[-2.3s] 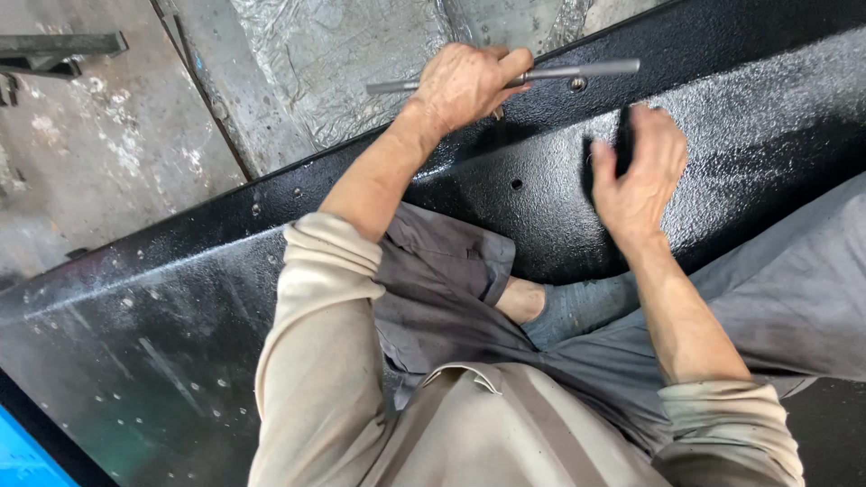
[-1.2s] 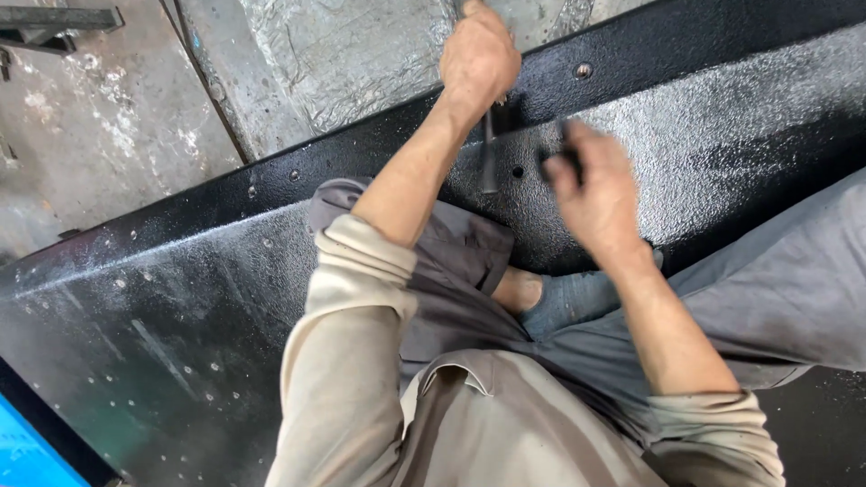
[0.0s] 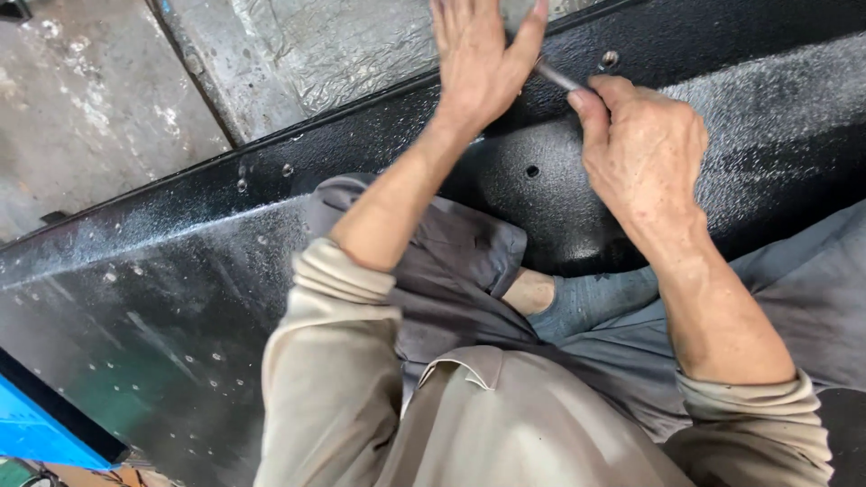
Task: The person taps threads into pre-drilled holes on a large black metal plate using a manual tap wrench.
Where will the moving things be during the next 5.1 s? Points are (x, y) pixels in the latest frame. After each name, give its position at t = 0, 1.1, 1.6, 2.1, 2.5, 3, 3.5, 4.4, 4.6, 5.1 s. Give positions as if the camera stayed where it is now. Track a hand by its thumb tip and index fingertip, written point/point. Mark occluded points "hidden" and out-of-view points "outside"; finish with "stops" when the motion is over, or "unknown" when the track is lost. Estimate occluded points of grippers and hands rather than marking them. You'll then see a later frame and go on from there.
metal T-handle tap wrench: (518, 54) (513, 45) (499, 55) (512, 54) (492, 41) (481, 46) (472, 56) (453, 63) (464, 49) (451, 58)
left hand: (540, 5)/outside (512, 57)/(533, 14) (542, 68)/(541, 11) outside (511, 1)/(498, 5) (647, 117)/(614, 62) (382, 134)/(382, 133) (392, 169)/(376, 149) (360, 94)/(369, 96) (643, 13)/(606, 25)

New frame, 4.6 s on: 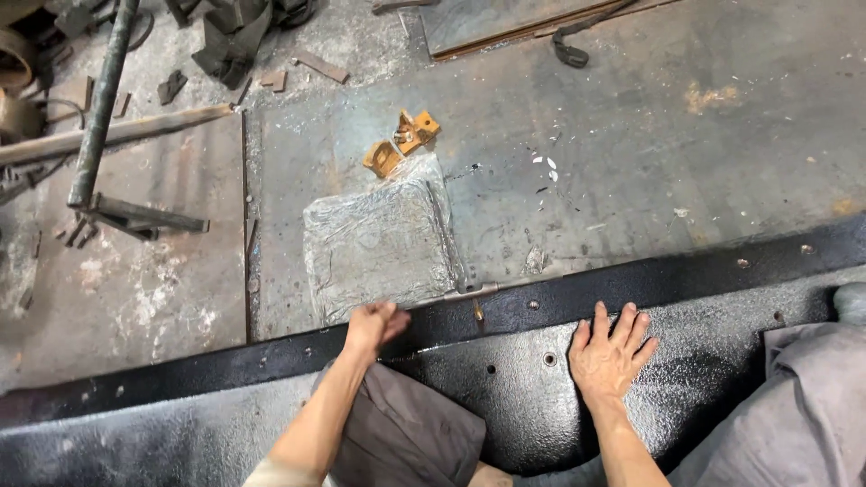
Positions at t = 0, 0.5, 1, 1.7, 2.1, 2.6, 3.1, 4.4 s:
left hand: (392, 302)/(397, 305) (583, 304)/(563, 304) (404, 323)/(405, 320) (581, 287)/(555, 291) (472, 382)/(490, 359) (494, 347)/(466, 307) (504, 334)/(459, 292) (518, 322)/(473, 283)
right hand: (582, 325)/(600, 304) (582, 323)/(599, 303) (583, 322)/(599, 300) (581, 318)/(596, 296) (586, 325)/(601, 304) (567, 344)/(597, 309) (572, 357)/(585, 328) (571, 353)/(580, 339)

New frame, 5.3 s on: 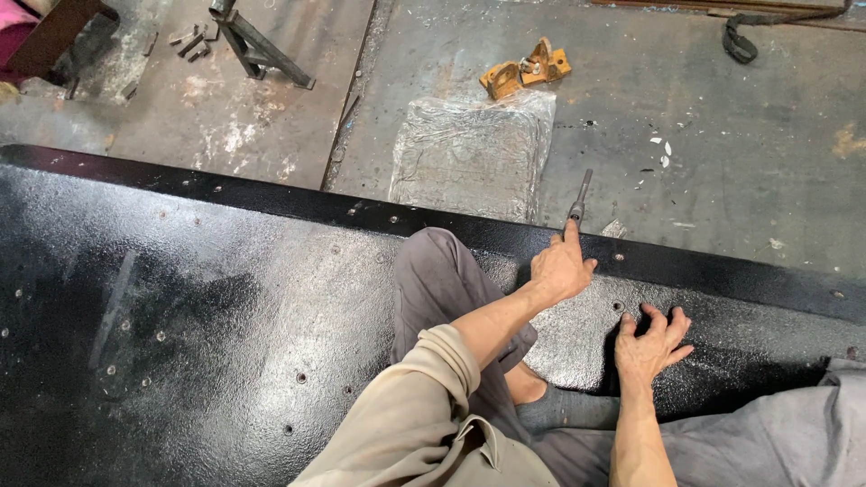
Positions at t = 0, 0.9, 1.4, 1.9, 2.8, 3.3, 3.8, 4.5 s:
metal T-handle tap wrench: (576, 212) (569, 212) (545, 246) (554, 241) (561, 251) (556, 250) (558, 252) (552, 245)
left hand: (593, 264)/(564, 218) (562, 253)/(548, 246) (510, 211)/(507, 210) (500, 218)/(507, 184) (403, 308)/(385, 275) (388, 311)/(379, 278) (342, 279)/(318, 266) (347, 280)/(337, 269)
right hand: (624, 317)/(644, 307) (620, 315)/(633, 308) (624, 253)/(635, 244) (609, 265)/(598, 258) (632, 276)/(615, 277) (621, 277)/(618, 293) (609, 289)/(616, 288) (580, 273)/(599, 282)

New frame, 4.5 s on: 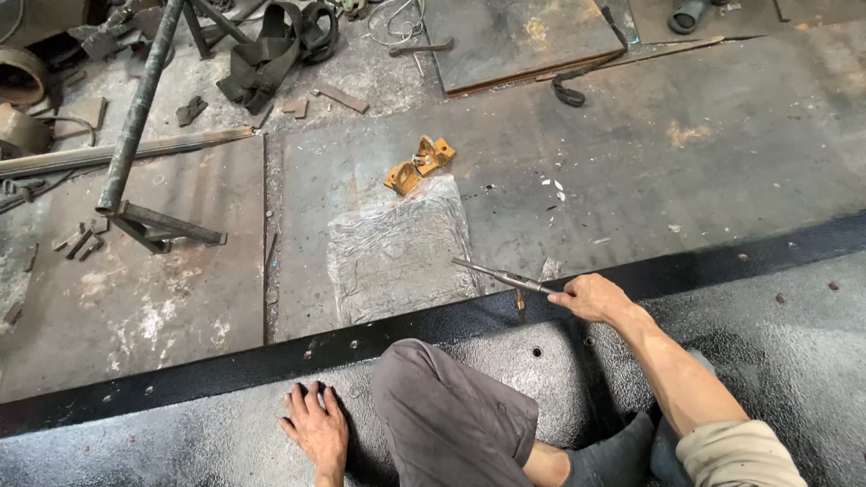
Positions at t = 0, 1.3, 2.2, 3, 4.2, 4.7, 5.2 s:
metal T-handle tap wrench: (516, 280) (518, 281) (523, 284) (523, 286) (546, 309) hidden hidden
left hand: (329, 390)/(314, 382) (328, 388)/(311, 377) (329, 344)/(305, 348) (329, 349)/(308, 348) (325, 347)/(306, 343) (303, 350)/(280, 349) (314, 343)/(291, 344)
right hand: (551, 297)/(569, 299) (551, 295)/(561, 301) (541, 311)/(543, 314) (489, 314)/(528, 293) (495, 256)/(507, 265) unknown

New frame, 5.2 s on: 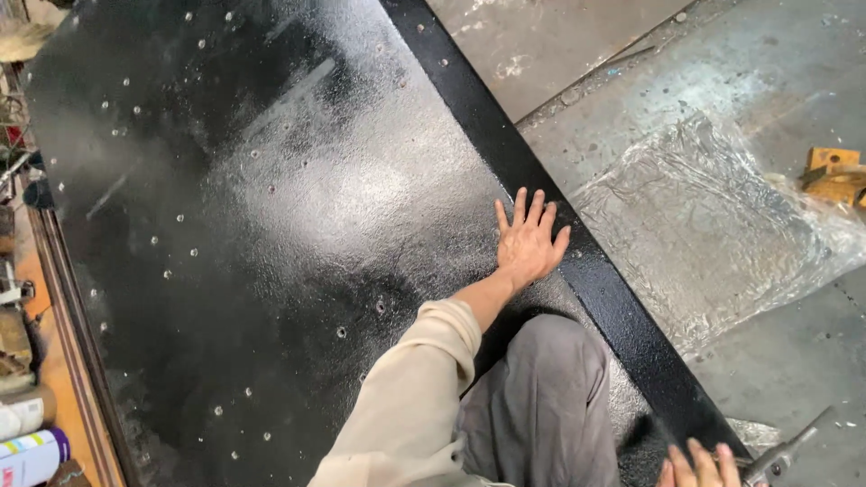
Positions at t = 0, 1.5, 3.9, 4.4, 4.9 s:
metal T-handle tap wrench: hidden (713, 457) outside (746, 482) hidden
left hand: (567, 232)/(552, 204) (542, 246)/(535, 222) (542, 246)/(537, 221) (538, 256)/(534, 230) (549, 259)/(544, 233)

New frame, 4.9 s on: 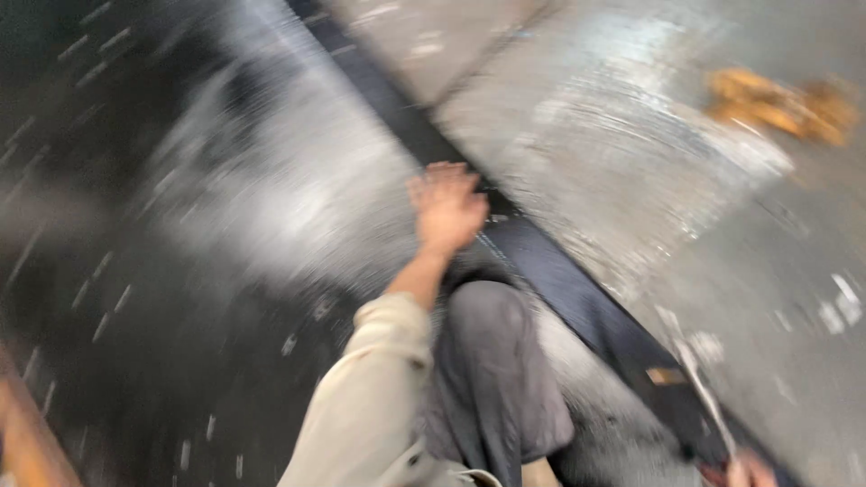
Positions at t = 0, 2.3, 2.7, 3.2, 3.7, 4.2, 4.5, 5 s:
metal T-handle tap wrench: hidden (689, 384) (710, 404) (695, 398) (699, 428) (713, 429) (695, 411) hidden
left hand: (477, 204)/(468, 180) (473, 206)/(470, 192) (488, 214)/(480, 197) (487, 219)/(480, 199) (486, 228)/(481, 205) (494, 231)/(490, 207) (498, 243)/(493, 219) (485, 227)/(481, 202)

